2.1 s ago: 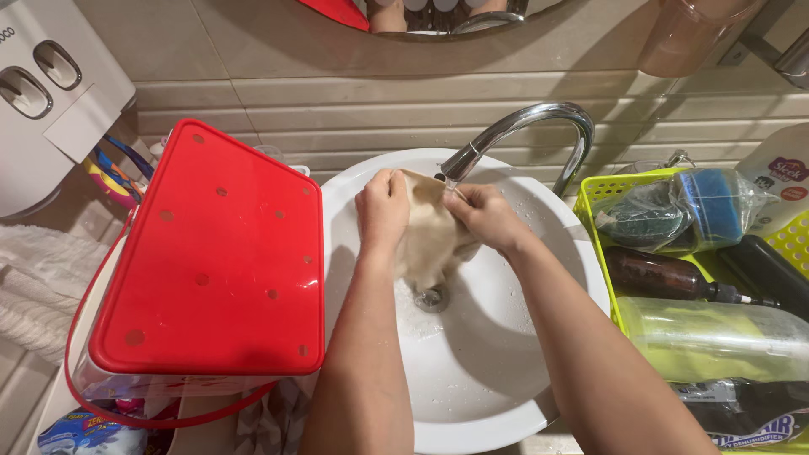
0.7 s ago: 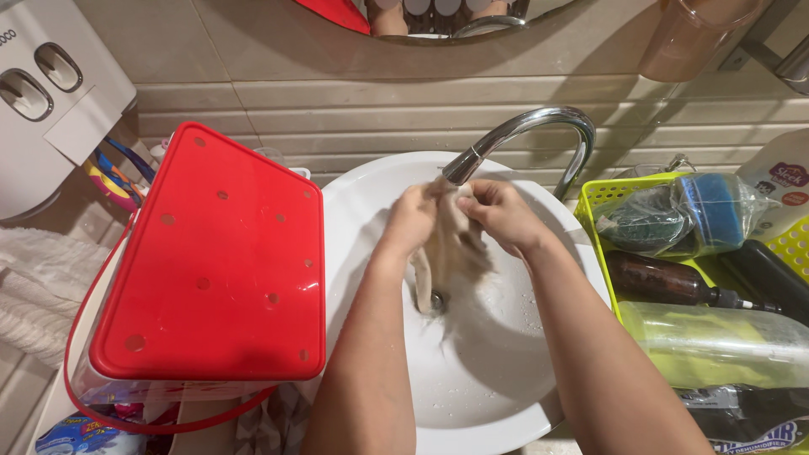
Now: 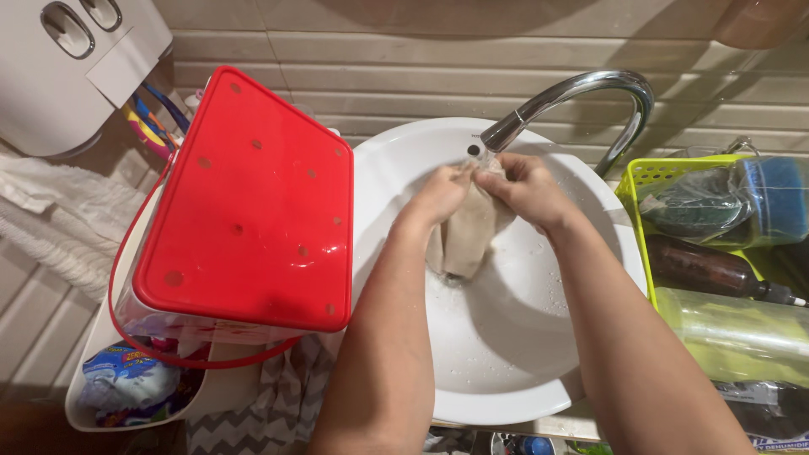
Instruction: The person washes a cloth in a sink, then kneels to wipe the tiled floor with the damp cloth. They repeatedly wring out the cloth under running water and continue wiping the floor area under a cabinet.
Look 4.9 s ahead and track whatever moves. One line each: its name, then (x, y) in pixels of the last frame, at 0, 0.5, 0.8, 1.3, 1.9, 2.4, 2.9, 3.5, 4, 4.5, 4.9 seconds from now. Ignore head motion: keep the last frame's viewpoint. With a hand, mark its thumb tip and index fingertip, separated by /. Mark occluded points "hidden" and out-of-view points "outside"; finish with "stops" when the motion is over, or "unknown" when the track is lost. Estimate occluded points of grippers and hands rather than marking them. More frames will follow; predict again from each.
beige cleaning cloth: (468, 227) (460, 224) (464, 202) (492, 211) (478, 207) (486, 234) (428, 126) (491, 194) (544, 199) (535, 198) (489, 199)
left hand: (476, 164)/(480, 177) (470, 177)/(468, 176) (466, 157)/(467, 160) (482, 162)/(480, 179) (467, 175)/(453, 184) (476, 170)/(482, 188) (419, 130)/(417, 114) (488, 171)/(475, 190) (456, 198)/(461, 187) (501, 175)/(496, 183) (431, 120)/(437, 126)
right hand: (481, 176)/(476, 176) (479, 181)/(470, 178) (485, 183)/(488, 193) (502, 168)/(484, 181) (479, 178)/(464, 185) (487, 169)/(470, 176) (436, 185)/(412, 185) (511, 149)/(504, 158) (601, 120)/(575, 126) (575, 127)/(545, 136) (524, 149)/(503, 143)

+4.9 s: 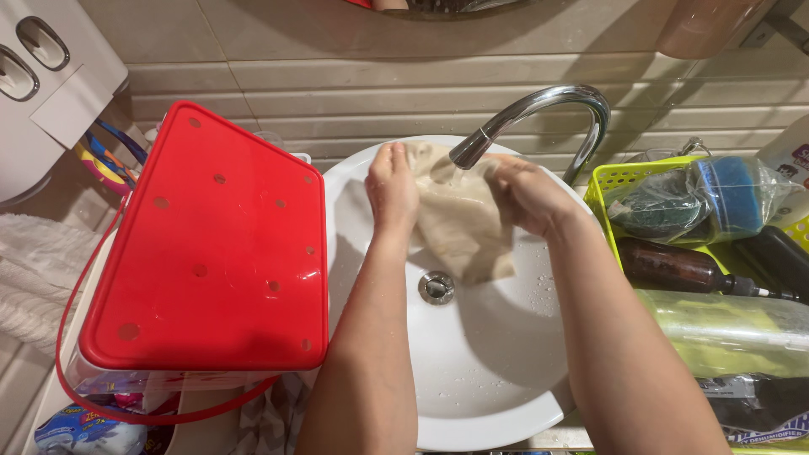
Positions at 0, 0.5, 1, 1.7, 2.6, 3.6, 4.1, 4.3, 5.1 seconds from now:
beige cleaning cloth: (460, 215) (445, 226) (452, 209) (449, 184) (470, 195) (430, 220) (413, 243) (453, 238) (467, 237)
left hand: (397, 143)/(404, 148) (447, 170)/(450, 168) (438, 168)/(434, 173) (431, 183)/(446, 200) (453, 232)/(422, 219) (426, 188)/(415, 193) (387, 188)/(389, 182) (430, 187)/(438, 203) (453, 183)/(469, 193)
right hand: (488, 165)/(468, 160) (468, 179)/(470, 184) (458, 199)/(453, 201) (447, 180)/(439, 181) (506, 145)/(495, 141) (436, 181)/(417, 185) (411, 215)/(400, 226) (448, 187)/(436, 199) (456, 190)/(444, 203)

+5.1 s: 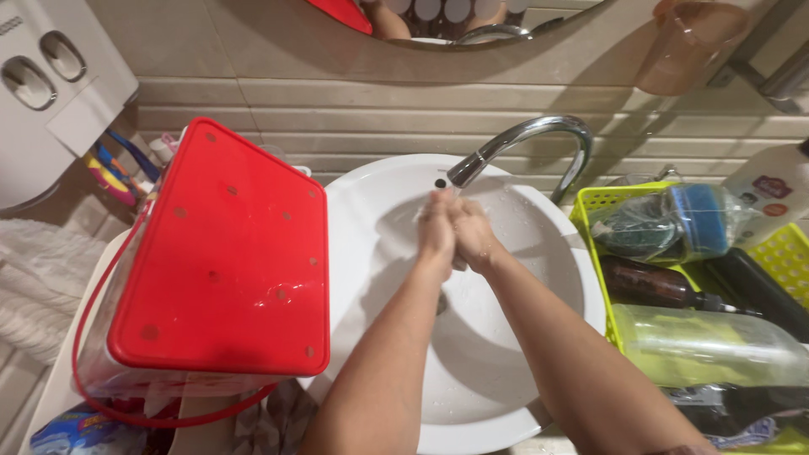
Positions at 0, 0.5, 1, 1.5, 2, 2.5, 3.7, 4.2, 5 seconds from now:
beige cleaning cloth: (456, 246) (453, 239) (455, 235) (448, 229) (453, 226) hidden hidden (456, 199) outside
left hand: (442, 193)/(457, 202) (457, 202)/(456, 212) (458, 196)/(458, 205) (450, 193)/(453, 199) (442, 189)/(452, 191) (423, 184)/(438, 209) (409, 171)/(426, 201) (418, 146)/(443, 171) outside
right hand: (446, 200)/(433, 213) (516, 280)/(509, 282) (574, 180)/(571, 177) (542, 184)/(539, 185) (605, 180)/(597, 182) (459, 205)/(439, 240) (446, 207)/(432, 246) (454, 210)/(451, 193) outside

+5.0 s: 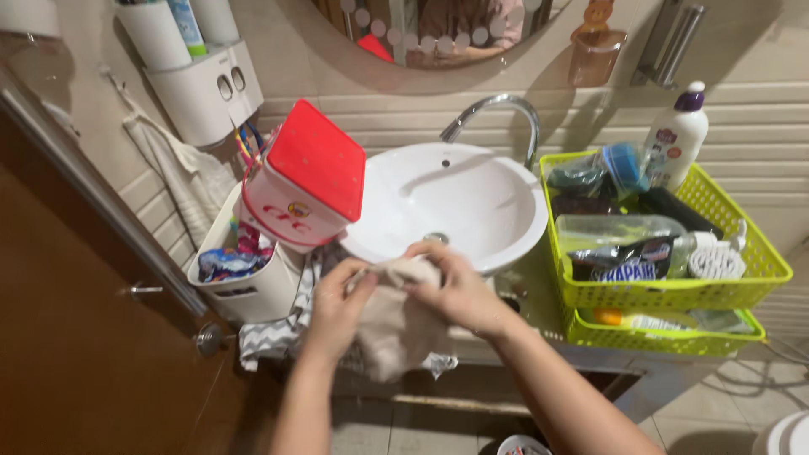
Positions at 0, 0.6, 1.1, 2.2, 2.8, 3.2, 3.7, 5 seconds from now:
beige cleaning cloth: (399, 316) outside outside outside (430, 437) outside outside outside
left hand: (373, 280)/(377, 282) outside outside outside outside outside outside outside
right hand: (409, 293)/(401, 267) (425, 454)/(421, 453) outside outside (422, 449)/(418, 434) outside outside outside

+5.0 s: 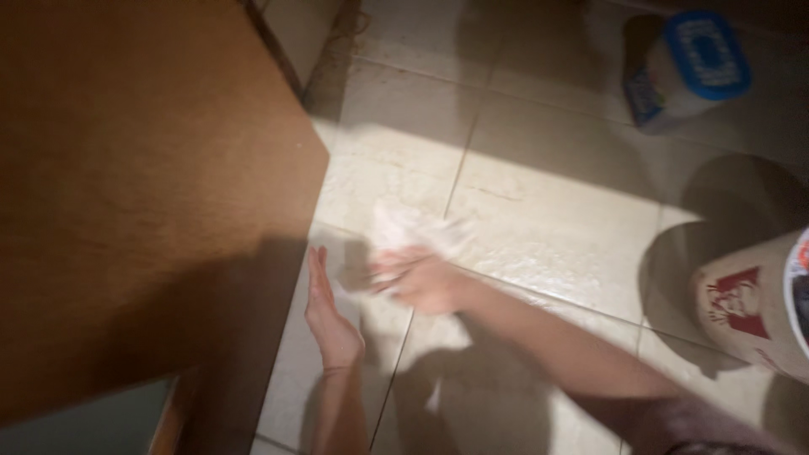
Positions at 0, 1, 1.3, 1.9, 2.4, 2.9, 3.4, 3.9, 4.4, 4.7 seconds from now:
beige cleaning cloth: (411, 240) (563, 188) (689, 223) (628, 190) (523, 199) (496, 191) (496, 194) (492, 172) (492, 153) outside
left hand: (313, 282)/(311, 250) (481, 244)/(472, 210) (480, 237)/(467, 198) (476, 221)/(457, 186) (507, 220)/(505, 178) (544, 169)/(532, 123) (444, 122)/(441, 76) (376, 212)/(361, 174) (367, 201)/(344, 166) (370, 194)/(342, 158)
right hand: (398, 298)/(381, 295) (534, 221)/(536, 190) (648, 222)/(677, 199) (606, 196)/(603, 188) (582, 221)/(591, 199) (522, 270)/(518, 233) (520, 265)/(515, 229) (471, 223)/(475, 184) (483, 189)/(480, 168) outside

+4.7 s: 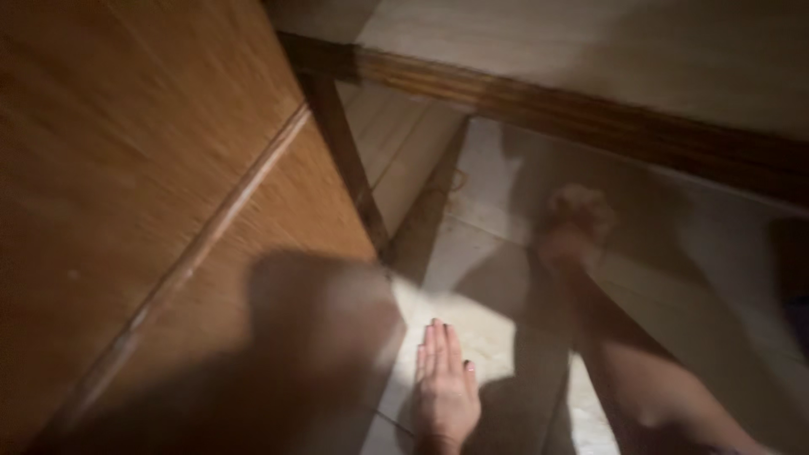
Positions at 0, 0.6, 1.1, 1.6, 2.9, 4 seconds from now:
beige cleaning cloth: (579, 215) (408, 243) (446, 248) (519, 249) (585, 192) (502, 136)
left hand: (471, 359)/(447, 323) (446, 335)/(426, 301) (448, 325)/(424, 294) (455, 302)/(443, 265) (508, 231)/(485, 196) (550, 258)/(515, 223)
right hand: (523, 195)/(516, 180) (405, 280)/(391, 269) (443, 273)/(429, 248) (523, 281)/(516, 260) (581, 220)/(571, 195) (481, 145)/(470, 135)

